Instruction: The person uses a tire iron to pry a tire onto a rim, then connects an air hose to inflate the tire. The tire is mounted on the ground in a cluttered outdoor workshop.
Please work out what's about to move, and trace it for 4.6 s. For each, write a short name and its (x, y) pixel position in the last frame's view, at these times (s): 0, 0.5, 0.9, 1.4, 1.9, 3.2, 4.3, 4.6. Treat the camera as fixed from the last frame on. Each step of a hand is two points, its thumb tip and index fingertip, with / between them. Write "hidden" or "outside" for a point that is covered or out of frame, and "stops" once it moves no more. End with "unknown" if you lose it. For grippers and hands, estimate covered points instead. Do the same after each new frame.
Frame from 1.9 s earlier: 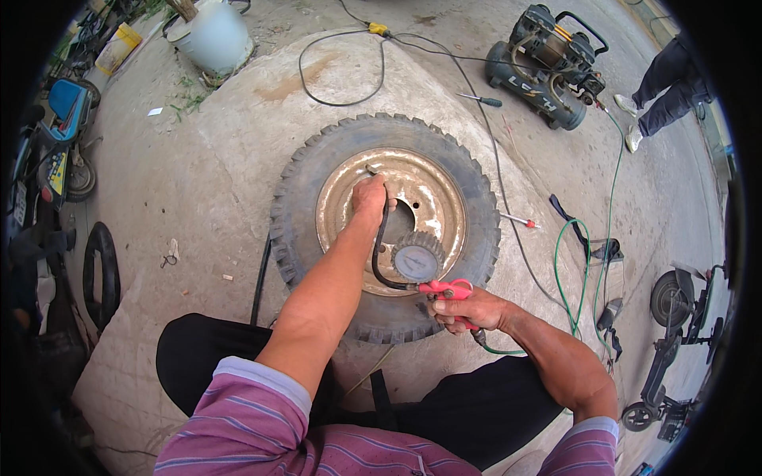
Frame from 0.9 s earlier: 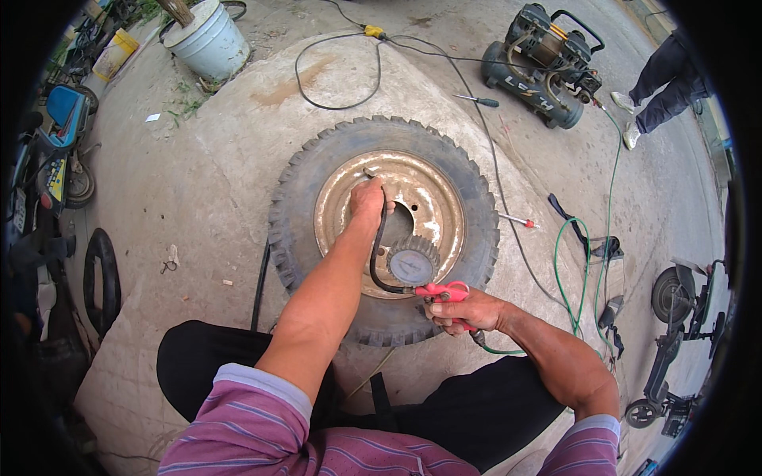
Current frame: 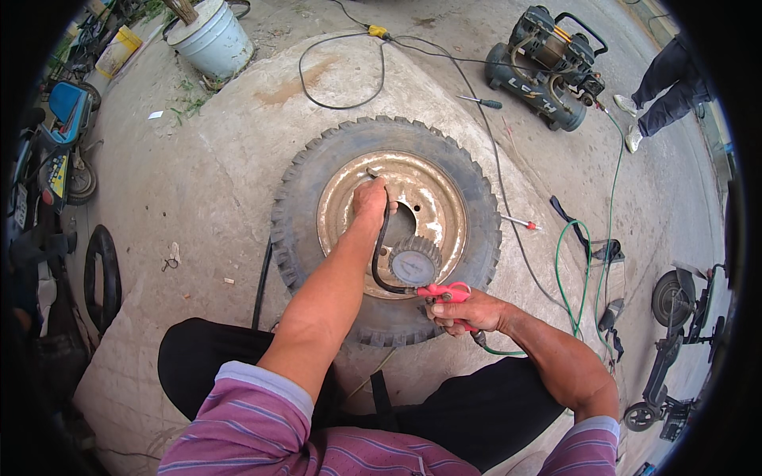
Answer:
right hand: (432, 308)/(439, 318) (432, 307)/(440, 318) (431, 308)/(434, 315) (431, 309)/(420, 306) (430, 309)/(416, 304) (430, 309)/(414, 299) (431, 309)/(417, 304) (431, 309)/(424, 310)

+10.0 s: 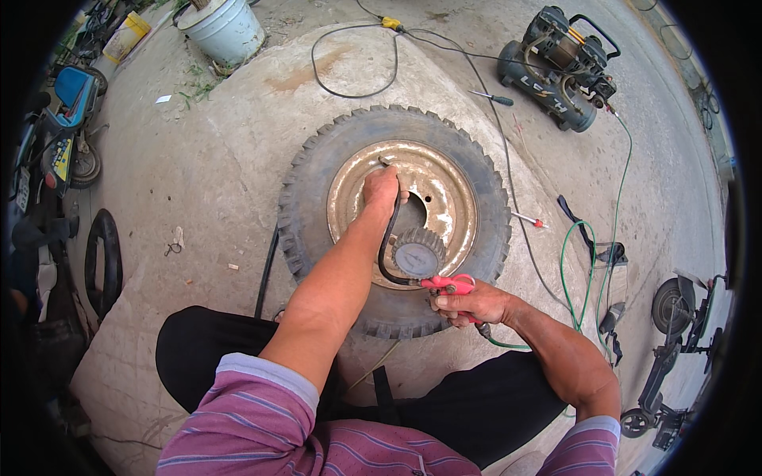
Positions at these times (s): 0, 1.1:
right hand: (435, 301)/(436, 306) (436, 300)/(420, 291)

